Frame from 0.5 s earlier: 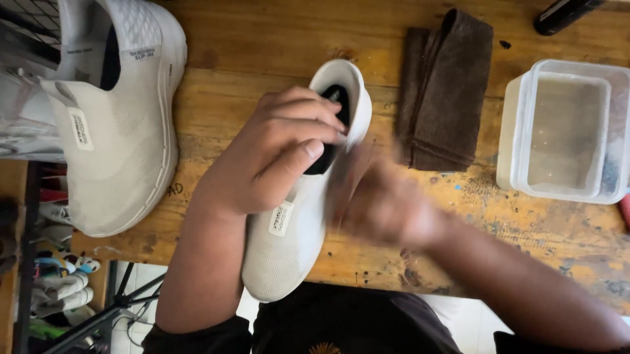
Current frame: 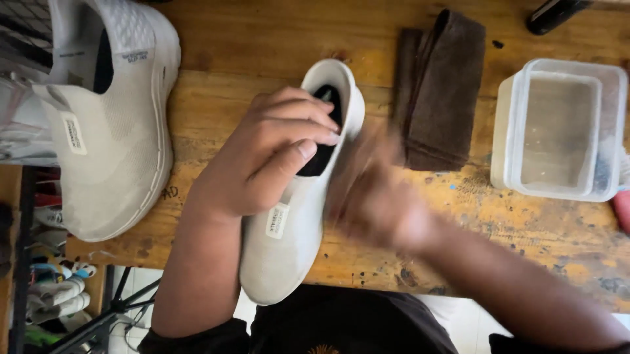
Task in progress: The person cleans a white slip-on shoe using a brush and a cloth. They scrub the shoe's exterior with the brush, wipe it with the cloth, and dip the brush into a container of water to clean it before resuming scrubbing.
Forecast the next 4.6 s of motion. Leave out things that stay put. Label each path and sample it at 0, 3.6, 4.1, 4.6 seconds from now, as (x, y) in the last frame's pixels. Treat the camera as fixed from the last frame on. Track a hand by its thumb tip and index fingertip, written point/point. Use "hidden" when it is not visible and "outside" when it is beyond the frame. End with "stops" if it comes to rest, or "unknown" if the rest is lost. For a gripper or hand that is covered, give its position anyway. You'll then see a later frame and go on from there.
wooden shoe brush with dark bristles: (348, 179) (307, 241) (366, 137) (314, 230)
right hand: (335, 186)/(351, 168) (312, 262)/(302, 271) (340, 179)/(345, 146) (320, 242)/(312, 218)

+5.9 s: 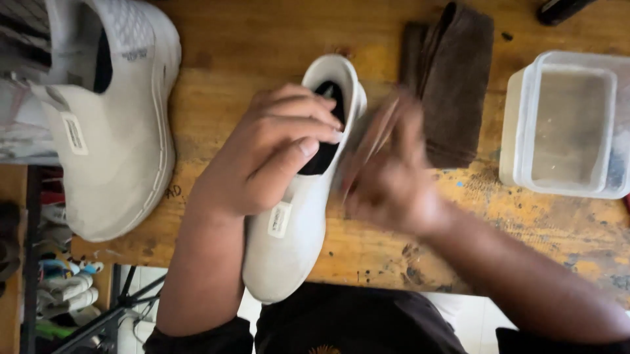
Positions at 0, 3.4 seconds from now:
wooden shoe brush with dark bristles: (369, 148) (309, 243)
right hand: (349, 165)/(358, 144) (317, 247)/(313, 241)

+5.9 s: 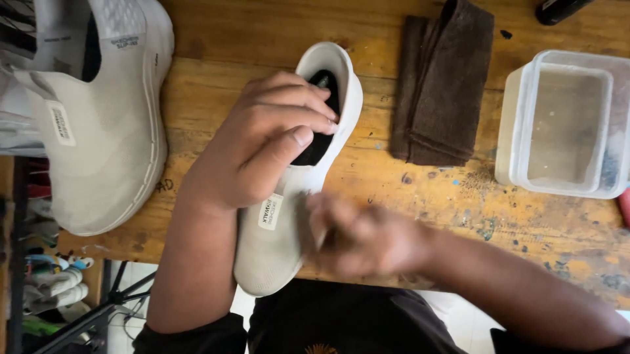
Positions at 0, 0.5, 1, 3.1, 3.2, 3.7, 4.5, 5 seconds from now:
white slip-on shoe: (294, 177) (301, 176) (300, 177) (304, 177) (306, 177) (305, 177) (314, 177) (306, 176)
wooden shoe brush with dark bristles: (315, 228) (364, 133) (314, 227) (322, 216) (349, 161) (325, 215) (357, 157) (328, 198)
left hand: (308, 131)/(336, 134) (314, 133)/(341, 131) (314, 130)/(338, 134) (319, 134)/(343, 133) stops
right hand: (323, 260)/(322, 235) (336, 175)/(344, 153) (315, 261)/(310, 257) (333, 250)/(323, 237) (337, 205)/(336, 187) (320, 252)/(316, 238) (332, 207)/(331, 188) (329, 230)/(327, 224)

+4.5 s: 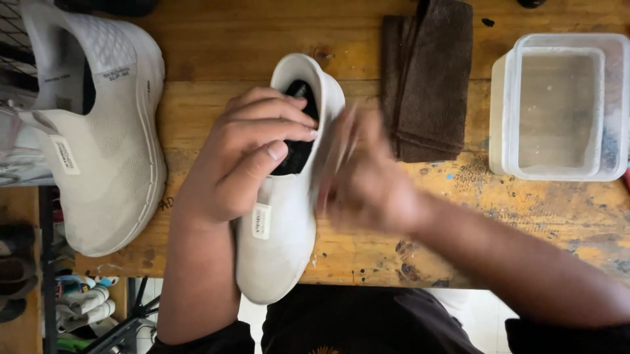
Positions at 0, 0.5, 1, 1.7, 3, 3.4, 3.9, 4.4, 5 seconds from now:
white slip-on shoe: (285, 185) (278, 185) (273, 189) (272, 187) (275, 216) (272, 215) (274, 215) (271, 214) (268, 214)
wooden shoe brush with dark bristles: (335, 160) (312, 202) (304, 206) (296, 233) (514, 258) (551, 260) (547, 251) stops
left hand: (284, 146)/(318, 139) (282, 143)/(314, 138) (276, 145)/(311, 140) (276, 142)/(308, 139) (270, 154)/(309, 155) (272, 154)/(307, 155) (270, 154)/(309, 155) (270, 152)/(309, 154) (263, 151)/(303, 157)
right hand: (321, 211)/(317, 192) (320, 233)/(319, 227) (313, 198)/(308, 189) (314, 270)/(296, 257) (479, 276)/(521, 239) (498, 276)/(565, 240) (504, 269)/(569, 247) (582, 262)/(622, 245) (435, 68)/(480, 3)

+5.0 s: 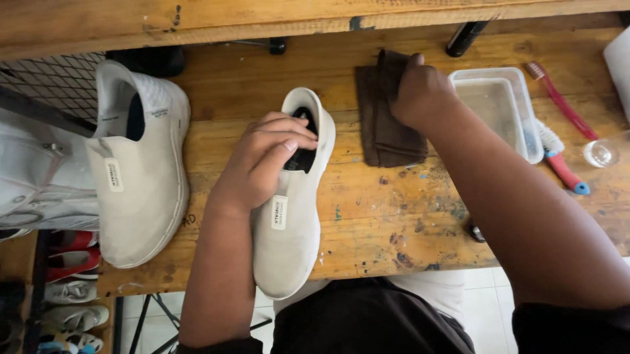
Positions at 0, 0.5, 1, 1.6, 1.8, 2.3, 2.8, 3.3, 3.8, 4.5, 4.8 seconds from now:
folded brown cloth: (390, 111) (366, 101) (316, 148) (308, 224) (310, 250) (320, 279) (332, 168) (300, 261) (354, 247) (330, 241) (337, 253)
right hand: (400, 98)/(423, 55) (373, 96)/(375, 82) (332, 187)/(324, 143) (324, 249)/(302, 213) (328, 267)/(298, 242) (348, 284)/(310, 272) (353, 186)/(351, 148) (328, 276)/(308, 240) (393, 250)/(383, 237) (333, 266)/(313, 242) (336, 280)/(312, 264)

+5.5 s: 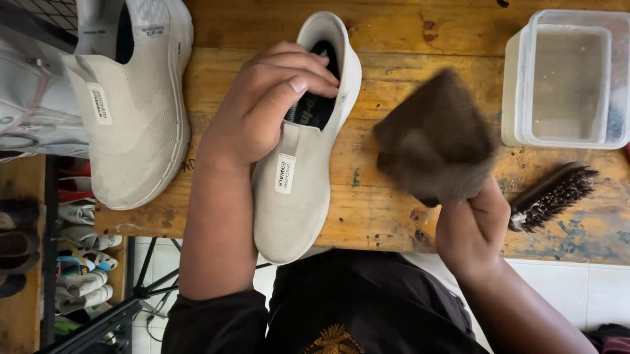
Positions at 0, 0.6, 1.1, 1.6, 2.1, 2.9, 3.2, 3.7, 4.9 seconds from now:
white slip-on shoe: (303, 143) (301, 141) (307, 146) (307, 150) (323, 149) (333, 156) (332, 154) (331, 153) (330, 145)
wooden shoe brush with dark bristles: (551, 197) (551, 197) (551, 197) (551, 197) (551, 197) (539, 220) (563, 210) outside outside
folded brown cloth: (436, 138) (357, 206) (403, 192) (447, 84) stops
left hand: (302, 79)/(338, 92) (300, 80)/(336, 95) (301, 78)/(338, 93) (302, 81)/(338, 95) (310, 80)/(342, 94) (315, 80)/(347, 92) stops
right hand: (446, 187)/(438, 196) (344, 254)/(315, 233) (432, 191)/(425, 155) (514, 90)/(525, 41) (608, 228)/(592, 169) (555, 247)/(552, 209) (559, 242)/(571, 207) (606, 162)/(602, 132) outside

